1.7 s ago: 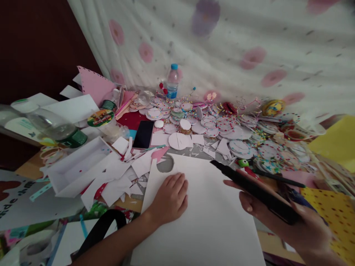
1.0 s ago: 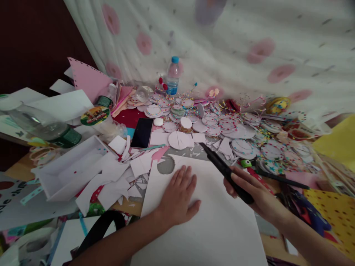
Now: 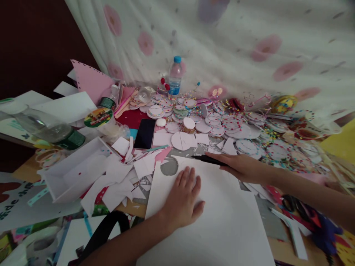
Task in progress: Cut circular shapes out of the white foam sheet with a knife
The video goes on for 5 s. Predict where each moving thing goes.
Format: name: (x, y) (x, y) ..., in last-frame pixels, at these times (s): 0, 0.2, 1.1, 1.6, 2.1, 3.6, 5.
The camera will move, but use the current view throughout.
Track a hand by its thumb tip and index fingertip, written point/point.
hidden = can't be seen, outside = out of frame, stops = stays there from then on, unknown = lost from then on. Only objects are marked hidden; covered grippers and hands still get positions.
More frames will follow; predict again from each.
black utility knife: (214, 160) (210, 159) (209, 160) (210, 161) (213, 164) (213, 162) (218, 183)
white foam sheet with circular cutout: (203, 216) (203, 216) (203, 216) (203, 216) (203, 216) (213, 211) hidden
right hand: (221, 167)/(206, 154) (219, 164)/(202, 154) (219, 163)/(200, 156) (222, 165)/(203, 156) (226, 169)/(206, 157) (221, 168)/(204, 154) (219, 188)/(211, 169)

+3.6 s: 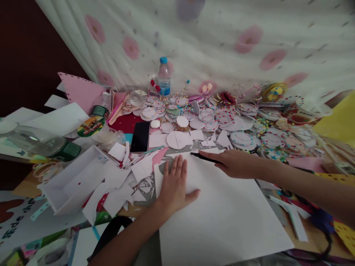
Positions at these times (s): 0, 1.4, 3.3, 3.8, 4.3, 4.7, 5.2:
black utility knife: (209, 157) (215, 178) (270, 213) (269, 214) (267, 214) (261, 195) (244, 179)
white foam sheet with circular cutout: (214, 205) hidden (198, 213) (215, 216) (210, 213) (207, 212) (208, 199)
right hand: (217, 162)/(200, 151) (216, 183)/(208, 164) (265, 218)/(257, 205) unknown

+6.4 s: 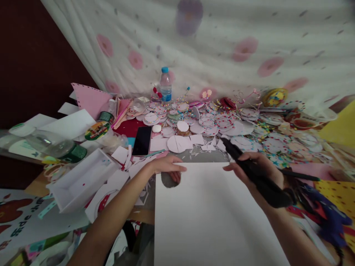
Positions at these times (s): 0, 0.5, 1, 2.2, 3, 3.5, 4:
black utility knife: (255, 174) (229, 151) (228, 168) (223, 178) (233, 178) (225, 174) (233, 176)
white foam sheet with circular cutout: (208, 220) (204, 221) (204, 218) (201, 217) (202, 217) (206, 221) (209, 225)
right hand: (232, 165)/(239, 158) (215, 144)/(213, 143) (203, 157)/(204, 156) (199, 166)/(201, 167) (206, 164)/(207, 163) (207, 158)/(208, 152) (212, 157)/(213, 152)

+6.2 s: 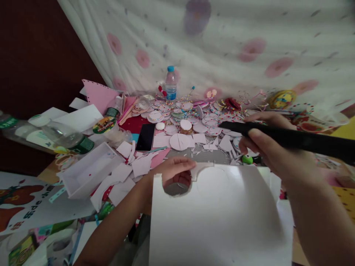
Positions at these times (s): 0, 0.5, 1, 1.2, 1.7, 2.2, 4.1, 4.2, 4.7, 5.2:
black utility knife: (291, 139) (222, 136) (218, 125) (225, 110) (219, 111) (210, 120) (261, 184) (268, 189) (272, 184) (300, 182)
white foam sheet with circular cutout: (216, 223) (203, 212) (206, 207) (207, 204) (211, 218) (212, 218) (212, 225) (215, 227) (209, 226) (206, 222)
small white foam scrap: hidden hidden hidden (203, 168) (204, 182) (203, 184) (157, 150) (143, 152) hidden hidden
left hand: (198, 163)/(193, 170) (192, 157)/(196, 166) unknown
right hand: (255, 134)/(255, 124) (198, 138)/(196, 135) (199, 126)/(194, 130) (201, 119)/(202, 129) (191, 136)/(210, 145) (189, 144)/(207, 149) (226, 151)/(229, 146) (231, 153)/(235, 147) (247, 147)/(252, 138) (257, 148)/(252, 142)

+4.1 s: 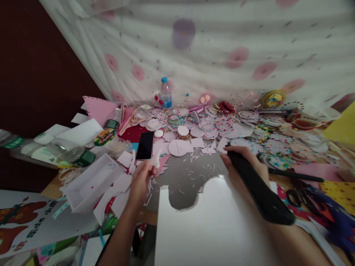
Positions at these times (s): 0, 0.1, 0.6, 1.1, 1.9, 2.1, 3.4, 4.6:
black utility knife: (257, 185) (263, 190) (264, 185) (291, 181) (243, 169) (256, 168) (253, 165) (243, 163)
white foam sheet with circular cutout: (214, 231) (216, 233) (209, 231) (206, 227) (206, 218) (209, 222) (211, 220) (212, 222)
small white foam scrap: (156, 159) (142, 161) hidden hidden hidden hidden hidden hidden
left hand: (151, 164)/(151, 175) (137, 165)/(138, 173) (114, 199)/(132, 177) (164, 205)/(163, 189) (187, 179)/(189, 174) (189, 174)/(188, 175) (180, 170)/(182, 176) (190, 186)/(182, 185)
right hand: (220, 155)/(224, 150) (225, 156)/(229, 151) (237, 150)/(242, 141) (248, 150)/(243, 144) (218, 159)/(219, 167) (229, 156)/(227, 164) (227, 155)/(228, 165) (221, 154)/(215, 160)

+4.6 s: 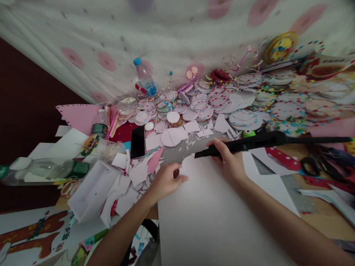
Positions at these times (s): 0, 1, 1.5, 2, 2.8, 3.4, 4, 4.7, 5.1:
black utility knife: (241, 145) (217, 163) (219, 193) (237, 228) (234, 215) (232, 209) (226, 214) (222, 200) (221, 198)
white foam sheet with circular cutout: (214, 213) (220, 213) (207, 211) (192, 230) (198, 232) (210, 221) (210, 220) stops
left hand: (187, 178)/(178, 179) (186, 176)/(181, 179) (184, 180)/(179, 184) (176, 191)/(172, 199) (167, 205)/(175, 200) (176, 199)/(180, 182) (176, 200)/(180, 183) (177, 195)/(180, 181) (176, 196)/(180, 181)
right hand: (214, 139)/(208, 147) (187, 159)/(189, 156) (188, 171)/(189, 166) (218, 206)/(213, 191) unknown

